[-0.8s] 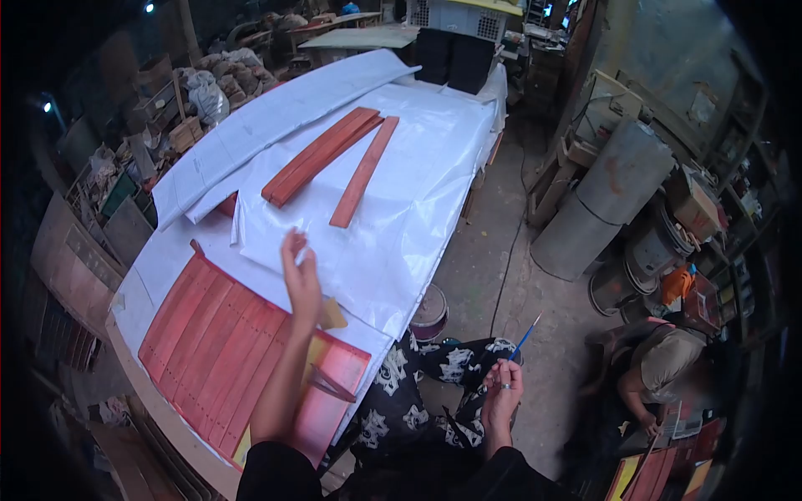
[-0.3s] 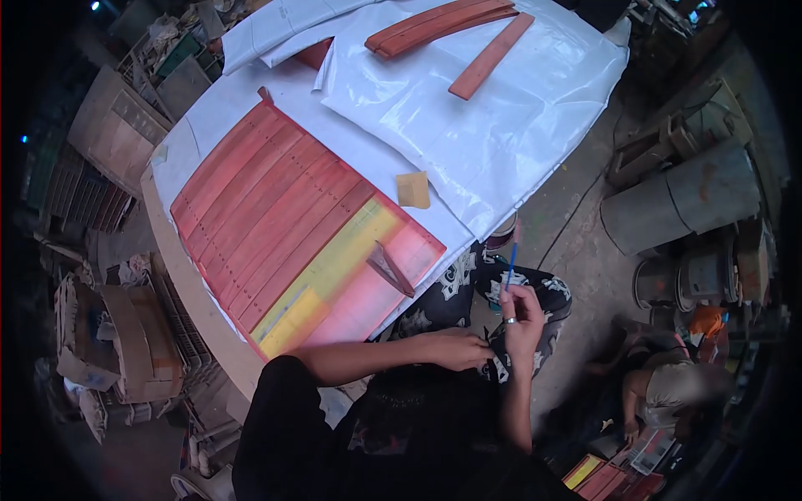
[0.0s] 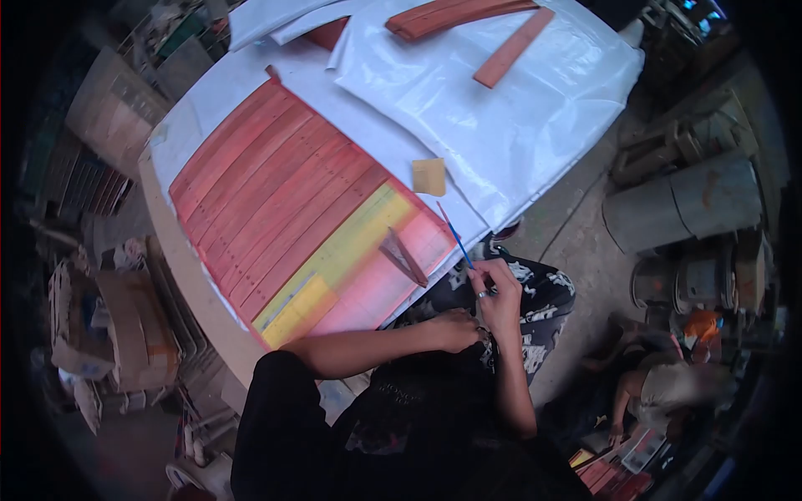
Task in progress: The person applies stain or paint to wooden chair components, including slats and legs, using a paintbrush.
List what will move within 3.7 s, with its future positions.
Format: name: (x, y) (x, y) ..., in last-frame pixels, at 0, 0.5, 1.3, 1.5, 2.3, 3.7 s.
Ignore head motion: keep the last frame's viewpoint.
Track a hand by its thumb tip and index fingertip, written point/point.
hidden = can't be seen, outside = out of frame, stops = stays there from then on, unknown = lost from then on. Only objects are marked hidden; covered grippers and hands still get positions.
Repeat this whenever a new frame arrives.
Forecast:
thin blue paintbrush: (459, 242) (510, 238) hidden hidden hidden hidden
left hand: (468, 339)/(476, 334) (472, 337)/(478, 324) (522, 356)/(524, 350) (361, 469)/(439, 452) (352, 480)/(374, 470) (461, 332)/(464, 323)
right hand: (479, 272)/(483, 265) (505, 248)/(509, 248) (515, 275)/(517, 269) (527, 272)/(528, 265) (627, 400)/(674, 275) (455, 398)/(445, 448)

